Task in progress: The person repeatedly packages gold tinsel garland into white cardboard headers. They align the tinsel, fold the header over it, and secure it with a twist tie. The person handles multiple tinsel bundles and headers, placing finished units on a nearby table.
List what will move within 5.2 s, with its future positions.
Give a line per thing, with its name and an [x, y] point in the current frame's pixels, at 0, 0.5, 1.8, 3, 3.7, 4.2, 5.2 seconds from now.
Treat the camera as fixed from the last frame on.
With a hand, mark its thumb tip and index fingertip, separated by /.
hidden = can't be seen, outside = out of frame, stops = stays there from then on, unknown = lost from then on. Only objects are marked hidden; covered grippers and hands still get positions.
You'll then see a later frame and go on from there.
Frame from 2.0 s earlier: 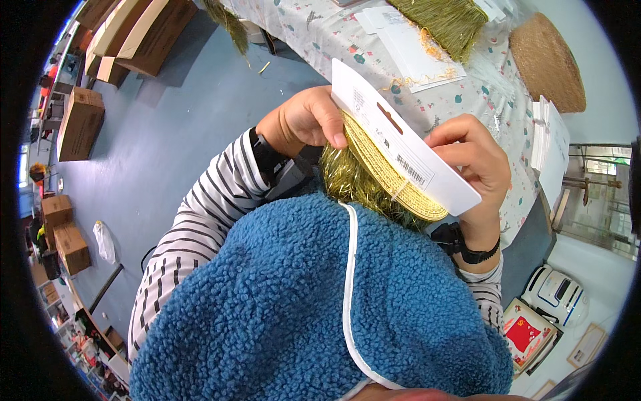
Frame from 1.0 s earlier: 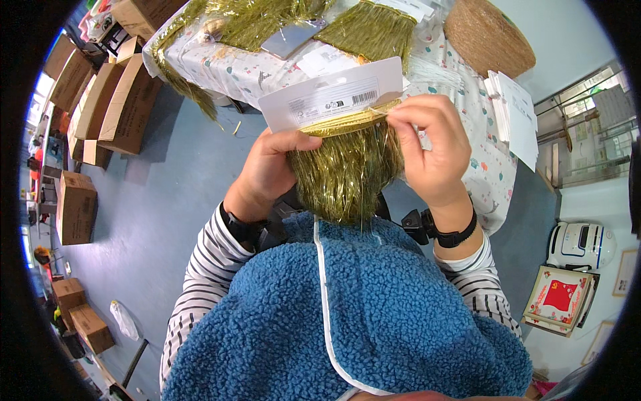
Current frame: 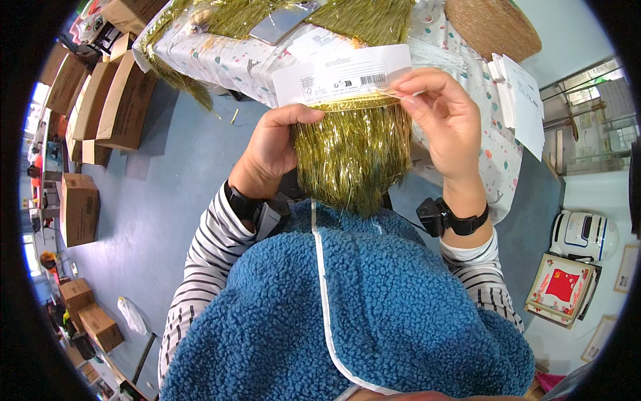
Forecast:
gold tinsel bundle with white header card: [350, 120] [344, 125] [345, 129] [345, 132] [343, 131] [343, 128] [350, 125]
white zip tie: [391, 95] [389, 102] [394, 99] [392, 102] [388, 109] [390, 107] [391, 118]
left hand: [313, 109]/[342, 102] [326, 123]/[342, 95] [327, 136]/[340, 102] [331, 145]/[342, 106] [331, 140]/[345, 110] [330, 132]/[342, 105] [339, 137]/[349, 98]
right hand: [410, 91]/[408, 91] [400, 114]/[389, 112] [401, 107]/[393, 101] [394, 111]/[388, 105] [393, 118]/[387, 114] [390, 120]/[387, 113] [390, 143]/[387, 131]

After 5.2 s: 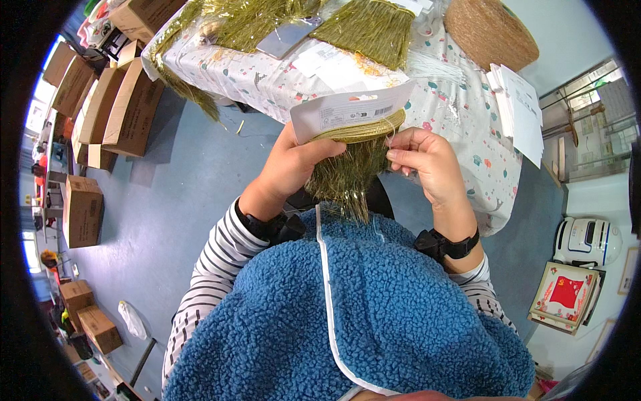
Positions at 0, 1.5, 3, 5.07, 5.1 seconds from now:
gold tinsel bundle with white header card: [353, 137] [362, 145] [383, 150] [394, 147] [394, 147]
white zip tie: [392, 130] [398, 118] [405, 121] [413, 131] [413, 131]
left hand: [341, 149]/[351, 111] [348, 168]/[368, 114] [372, 195]/[389, 153] stops
right hand: [390, 154]/[388, 143] [400, 144]/[405, 141] [407, 146]/[413, 144] [409, 153]/[419, 148] [409, 153]/[419, 147]

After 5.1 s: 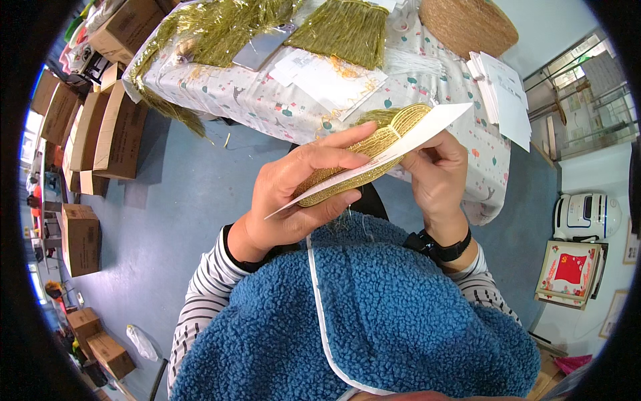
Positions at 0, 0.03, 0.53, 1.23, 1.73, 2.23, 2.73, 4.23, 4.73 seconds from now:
gold tinsel bundle with white header card: [375, 150] [375, 151] [341, 153] [366, 152] [366, 152] [351, 147] [344, 156] [348, 162] [346, 163]
white zip tie: [394, 131] [394, 132] [382, 155] [381, 126] [383, 156] [381, 162] [369, 145] [366, 142] [357, 148]
left hand: [355, 198]/[366, 159] [355, 198]/[366, 158] [321, 157]/[324, 119] [371, 132]/[372, 115] [365, 130]/[366, 122] [356, 143]/[343, 56] [351, 146]/[329, 120] [350, 144]/[341, 122] [345, 149]/[335, 120]
right hand: [391, 154]/[401, 148] [391, 154]/[401, 147] [387, 142]/[393, 94] [381, 119]/[387, 98] [382, 123]/[385, 105] [370, 132]/[381, 109] [378, 136]/[395, 126] [374, 146]/[368, 140] [365, 152]/[363, 149]

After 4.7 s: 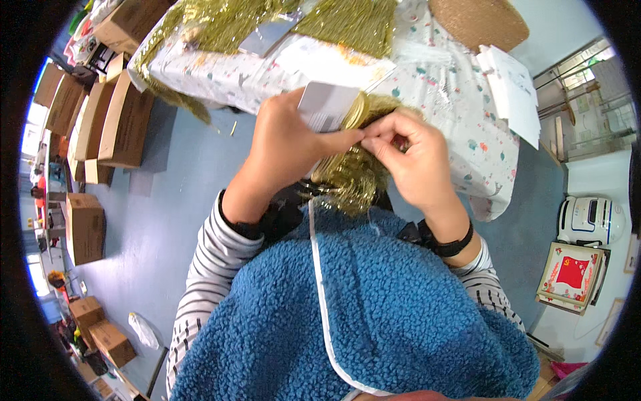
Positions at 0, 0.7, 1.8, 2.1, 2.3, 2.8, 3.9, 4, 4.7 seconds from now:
gold tinsel bundle with white header card: [351, 150] [360, 144] [353, 90] [338, 90] [332, 90] [325, 93] [326, 96] stops
white zip tie: [363, 135] [372, 141] [372, 78] [351, 70] [350, 69] [349, 70] hidden hidden [354, 68]
white zip tie: hidden hidden hidden hidden [410, 61] [424, 57] [439, 89] [421, 104] [364, 136]
left hand: [350, 136]/[340, 107] [347, 154]/[350, 114] [332, 90]/[331, 75] [317, 84]/[320, 73] [311, 87]/[315, 74] [305, 88]/[309, 74] [303, 94]/[314, 82] [305, 93]/[317, 82] [312, 96]/[322, 79]
right hand: [371, 141]/[369, 137] [381, 141]/[399, 100] [385, 73]/[385, 64] [433, 62]/[434, 57] [421, 66]/[421, 64] [430, 61]/[432, 58] [438, 68]/[430, 72] [418, 84]/[415, 90] [363, 130]/[351, 125]

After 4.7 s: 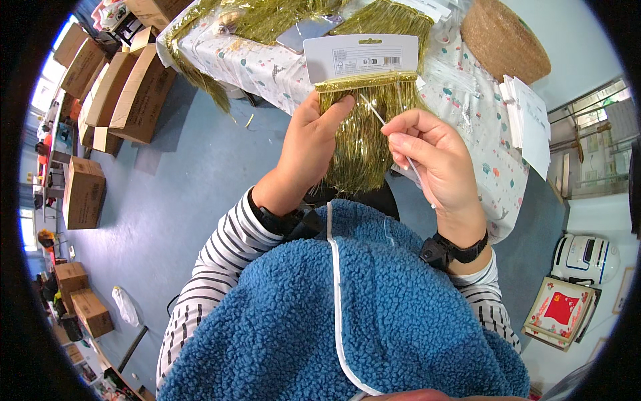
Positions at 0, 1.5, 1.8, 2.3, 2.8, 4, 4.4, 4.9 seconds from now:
gold tinsel bundle with white header card: [366, 102] [372, 113] [373, 115] [373, 116] [374, 115] [357, 146] [359, 216] [363, 209]
white zip tie: [393, 78] hidden [410, 94] hidden hidden hidden [401, 246] [398, 240]
white zip tie: [397, 143] [402, 136] [392, 153] [393, 147] [395, 141] [316, 175] [368, 164] [358, 166]
left hand: [349, 98]/[359, 84] [361, 109]/[374, 97] [362, 108]/[375, 95] [365, 111]/[376, 94] [363, 109]/[365, 91] [321, 134]/[343, 108] [326, 198]/[351, 189] [333, 184]/[349, 165]
right hand: [396, 137]/[386, 131] [382, 119]/[380, 109] [384, 128]/[379, 118] [380, 119]/[380, 113] [382, 121]/[385, 116] [459, 99]/[450, 87] [364, 165]/[356, 155] [371, 167]/[364, 157]

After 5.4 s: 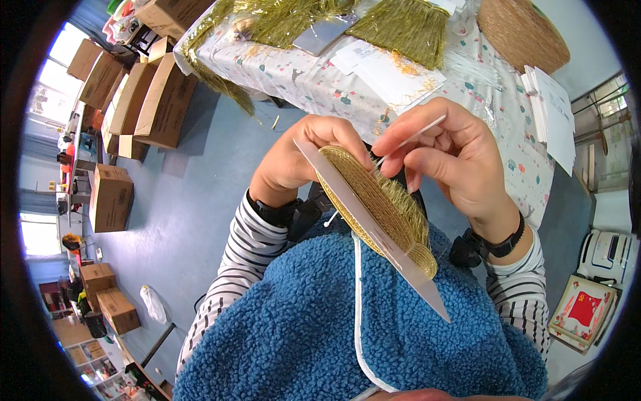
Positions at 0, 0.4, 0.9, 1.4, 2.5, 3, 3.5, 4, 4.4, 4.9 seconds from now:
gold tinsel bundle with white header card: [379, 211] [367, 222] [368, 223] [370, 223] [389, 203] [403, 159] [391, 126] [392, 123] [396, 128] [393, 134]
white zip tie: [412, 248] [396, 260] [398, 260] [401, 258] [415, 237] [442, 174] [440, 155] [436, 137] [434, 125] hidden
white zip tie: [401, 146] [366, 205] [352, 201] [355, 197] [356, 193] [385, 150] [393, 132] [388, 132] [383, 120] [384, 127]
left hand: [333, 180]/[360, 162] [328, 177]/[351, 173] [327, 175]/[350, 177] [315, 174]/[360, 172] [366, 167]/[384, 144] [380, 141]/[395, 112] [378, 116]/[381, 90] [378, 119]/[381, 95] [371, 112]/[375, 91] [376, 118]/[380, 97]
right hand: [410, 155]/[397, 138] [388, 197]/[362, 181] [387, 203]/[360, 176] [384, 195]/[367, 171] [410, 161]/[402, 152] [434, 118]/[431, 99] [409, 120]/[412, 106] [412, 106]/[416, 103] [463, 100]/[463, 89] [398, 116]/[400, 107]

